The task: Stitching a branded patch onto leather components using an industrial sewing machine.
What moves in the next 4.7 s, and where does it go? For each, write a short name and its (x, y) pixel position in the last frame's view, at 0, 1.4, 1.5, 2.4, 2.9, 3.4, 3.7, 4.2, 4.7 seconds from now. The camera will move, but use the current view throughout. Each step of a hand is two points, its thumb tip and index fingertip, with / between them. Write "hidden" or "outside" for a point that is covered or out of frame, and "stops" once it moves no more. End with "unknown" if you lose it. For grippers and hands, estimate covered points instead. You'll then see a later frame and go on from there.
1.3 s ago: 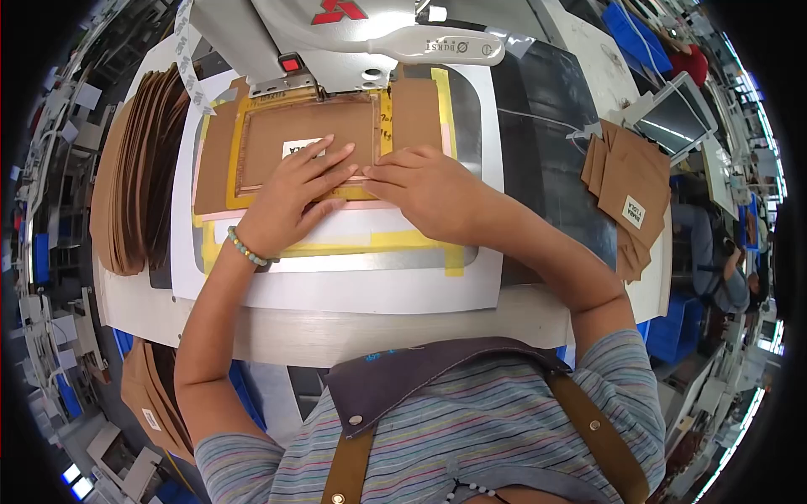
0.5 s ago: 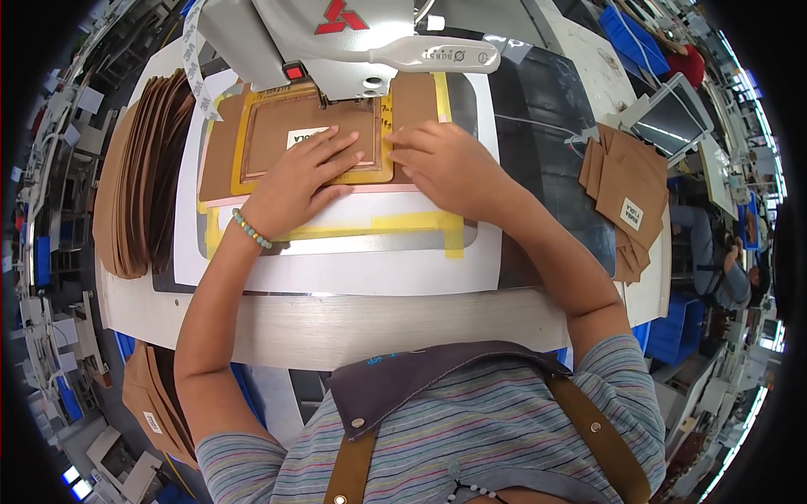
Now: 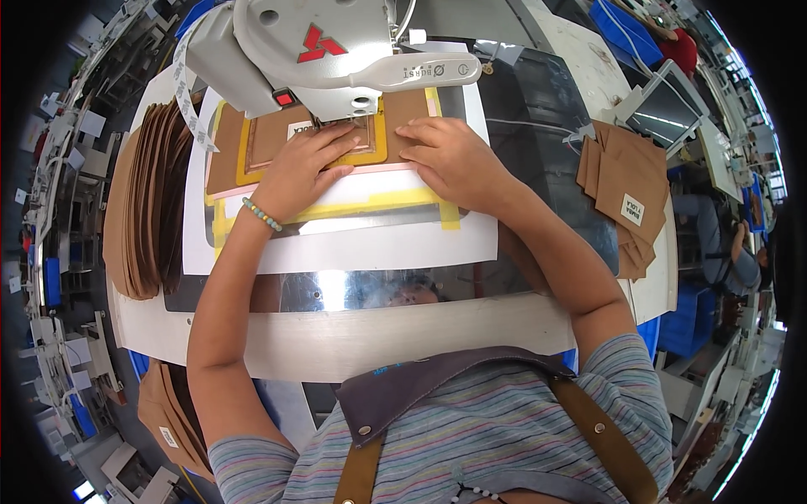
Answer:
brown panel with labeled pocket: (315, 131) (332, 128) (350, 125) (308, 121) (91, 378) (175, 417) (166, 435) (158, 401) (157, 420)
translucent white plastic strip: hidden hidden hidden hidden hidden hidden hidden (387, 141) (433, 104)
left hand: (345, 170)/(356, 139) (236, 148)/(234, 129) (256, 141)/(258, 122) (220, 120)/(224, 113) (113, 456)/(96, 460) (197, 462)/(193, 470) (163, 400)/(153, 399) (151, 409)/(142, 401) (165, 265)/(164, 243)
right hand: (419, 165)/(406, 153) (469, 170)/(456, 157) (433, 180)/(418, 164) (396, 173)/(397, 158) (403, 166)/(404, 159) (415, 155)/(413, 148) (415, 156)/(409, 149) (412, 135)/(408, 127) (430, 108)/(441, 112)

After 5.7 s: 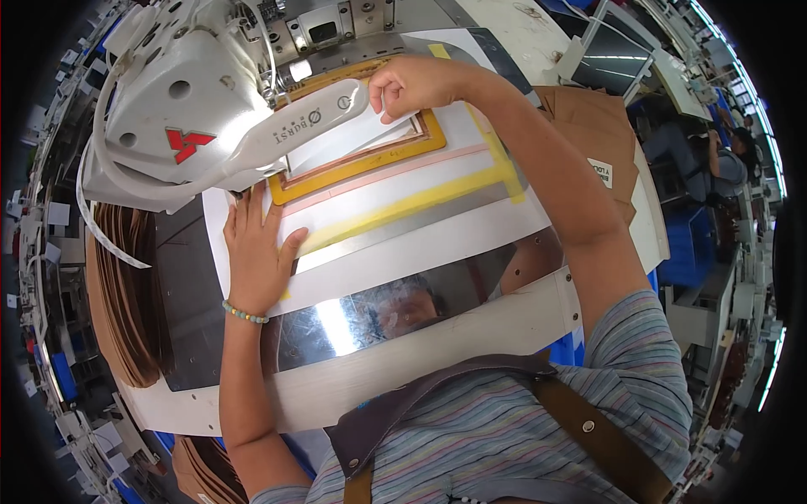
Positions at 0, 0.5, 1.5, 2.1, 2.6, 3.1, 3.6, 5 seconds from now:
large brown panel: hidden hidden hidden hidden (101, 319) (101, 307) (106, 310) (331, 147)
translucent white plastic strip: (359, 135) (372, 126) hidden (334, 147) hidden hidden hidden hidden
left hand: (305, 230)/(279, 189) (308, 229)/(280, 186) (310, 228)/(285, 193) (310, 220)/(284, 187) (107, 290)/(107, 288) (101, 275)/(103, 275) (167, 295)/(157, 269) (241, 226)/(244, 208)
right hand: (389, 123)/(386, 116) (416, 127)/(408, 123) (303, 151)/(304, 166) (366, 144)/(359, 144) (406, 137)/(392, 137) (400, 138)/(388, 140) (390, 163)/(370, 165) (465, 159)/(456, 152)

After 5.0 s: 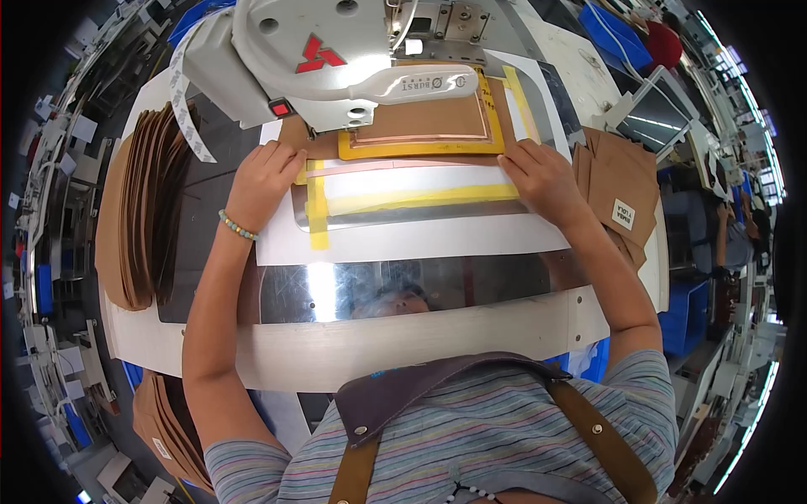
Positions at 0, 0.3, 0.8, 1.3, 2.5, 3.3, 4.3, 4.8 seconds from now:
large brown panel: (403, 122) (439, 117) (468, 112) (501, 105) stops
brown pocket patch with white brand label: (625, 197) (625, 197) (625, 197) (625, 197) (625, 197) (609, 153) (376, 131) (343, 122)
left hand: (289, 171)/(299, 155) (304, 183)/(315, 161) (312, 193)/(311, 158) (311, 194)/(307, 162) (310, 194)/(312, 165) (304, 189)/(309, 156) (338, 138)/(353, 121) (289, 121)/(292, 103)
right hand: (514, 170)/(508, 161) (528, 178)/(524, 154) (514, 192)/(516, 157) (521, 188)/(525, 155) (533, 185)/(537, 157) (610, 152)/(613, 148) (394, 140)/(367, 137) (380, 142)/(355, 140)

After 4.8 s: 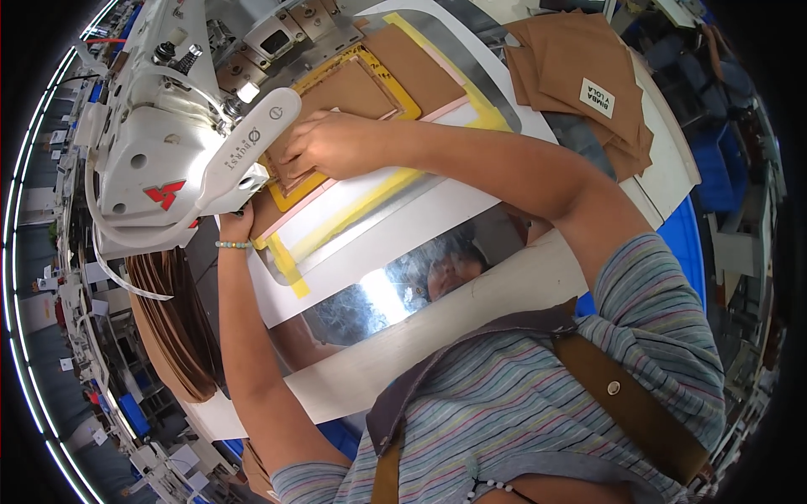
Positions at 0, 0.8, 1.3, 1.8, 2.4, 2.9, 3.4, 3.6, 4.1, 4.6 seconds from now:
large brown panel: (351, 91) (351, 91) (351, 91) (351, 91) (351, 91) (351, 91) (361, 176) (354, 177) (351, 179) (361, 169)
brown pocket patch with white brand label: (290, 157) (305, 152) (307, 150) (335, 155) (360, 169) (373, 170) stops
left hand: (252, 178)/(246, 162) (276, 156)/(280, 135) (282, 165)/(273, 146) (269, 177)/(267, 162) (271, 208)/(264, 191) (293, 227)/(294, 206) (324, 222)/(326, 188) (334, 220)/(332, 184) (351, 211)/(350, 174) (383, 190)/(381, 157)
right hand: (324, 160)/(304, 171) (328, 157)/(307, 168) (323, 158)/(305, 168) (317, 144)/(303, 147) (331, 175)/(312, 174) (417, 141)/(402, 128) (435, 134)/(408, 119) (434, 131)/(411, 119) (436, 130)/(411, 117) (431, 130)/(406, 123)

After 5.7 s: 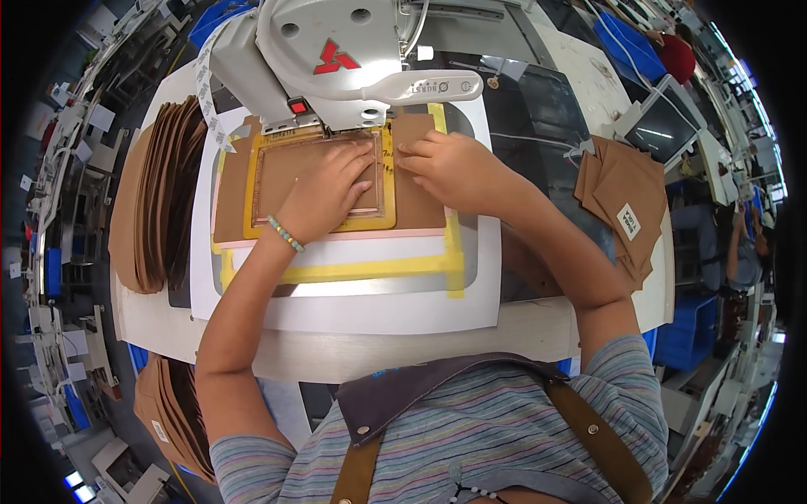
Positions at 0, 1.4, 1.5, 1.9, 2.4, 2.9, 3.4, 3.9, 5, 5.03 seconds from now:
large brown panel: (325, 174) (318, 175) (320, 176) (319, 181) (317, 192) (332, 206) (315, 191) (329, 173) (227, 157) (229, 155)
brown pocket patch with white brand label: (315, 174) (314, 173) (315, 173) (315, 172) (306, 177) (317, 192) (306, 188) (333, 164) hidden hidden
left hand: (362, 184)/(372, 156) (347, 226)/(362, 192) (348, 226)/(362, 191) (354, 221)/(361, 184) (350, 211)/(353, 181) (251, 184)/(247, 165) (240, 183)/(234, 166) (270, 175)/(270, 150) (233, 132)/(229, 128) (231, 128)/(226, 128)
right hand: (422, 180)/(403, 162) (396, 225)/(379, 209) (405, 226)/(388, 208) (432, 190)/(419, 179) (427, 213)/(420, 201) (419, 217)/(413, 204) (446, 241)/(423, 219) (346, 252)/(327, 232) (368, 223)/(370, 207) (374, 221)/(376, 207)

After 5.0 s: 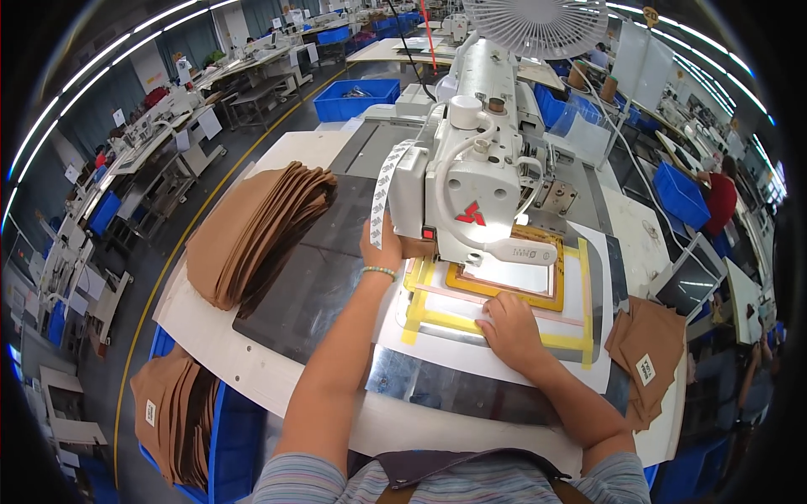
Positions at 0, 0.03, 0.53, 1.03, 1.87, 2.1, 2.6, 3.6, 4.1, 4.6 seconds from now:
large brown panel: (416, 247) (418, 247) (295, 308) (171, 397) (190, 397) (299, 378) stops
brown pocket patch with white brand label: hidden hidden (291, 299) (166, 401) (176, 404) (262, 393) stops
translucent white plastic strip: hidden hidden hidden hidden (501, 271) (510, 267) (485, 273) (519, 275) stops
left hand: (392, 227)/(389, 222) (391, 223)/(386, 221) (217, 244)/(213, 227) (149, 443)/(136, 432) (162, 397)/(152, 396) (223, 320)/(219, 305) (440, 311)/(443, 286) (449, 306)/(448, 279) stops
right hand: (479, 325)/(484, 314) (482, 325)/(487, 316) (489, 314)/(492, 304) (488, 313)/(494, 313) (519, 287)/(512, 286) (524, 257)/(518, 254) (503, 278)/(494, 277) (540, 291)/(536, 293) (540, 293)/(540, 298) (543, 285)/(543, 286)

